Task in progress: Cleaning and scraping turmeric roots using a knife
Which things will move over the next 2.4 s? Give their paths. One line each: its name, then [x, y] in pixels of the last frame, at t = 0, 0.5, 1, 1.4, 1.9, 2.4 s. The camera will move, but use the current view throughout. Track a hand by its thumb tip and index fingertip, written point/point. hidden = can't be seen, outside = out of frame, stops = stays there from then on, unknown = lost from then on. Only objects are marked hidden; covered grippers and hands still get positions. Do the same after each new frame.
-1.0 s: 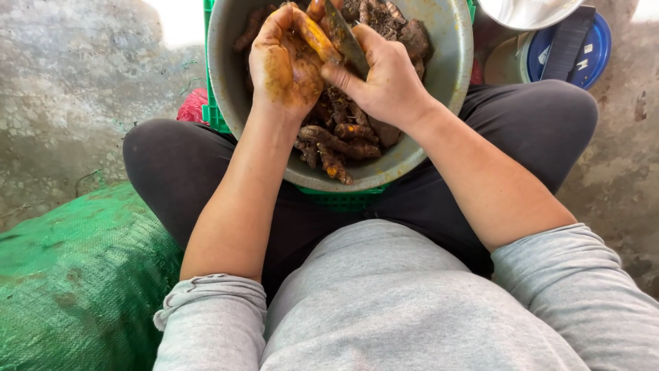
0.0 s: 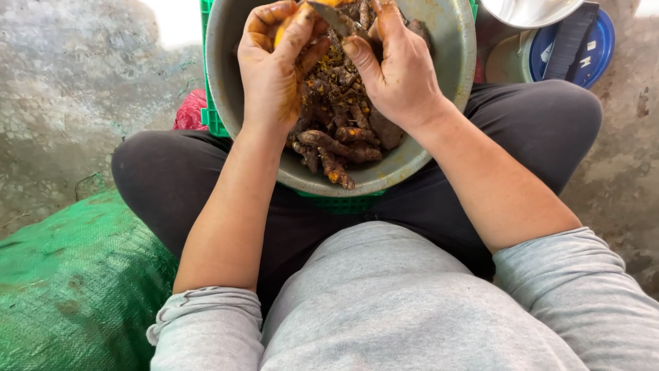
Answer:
peeled orange turmeric root: [292, 23] [334, 67] [331, 61] stops
small metal knife: [348, 27] [340, 30] [341, 32] [341, 31] [338, 18] [341, 12]
left hand: [304, 17]/[287, 17] [347, 75]/[345, 37] [345, 71]/[338, 21] [339, 72]/[332, 19] [332, 69]/[327, 20] [333, 73]/[333, 22]
right hand: [349, 46]/outside [343, 43]/outside [345, 41]/[340, 24] [344, 40]/[335, 24] [345, 32]/[335, 14] [351, 29]/[349, 29]

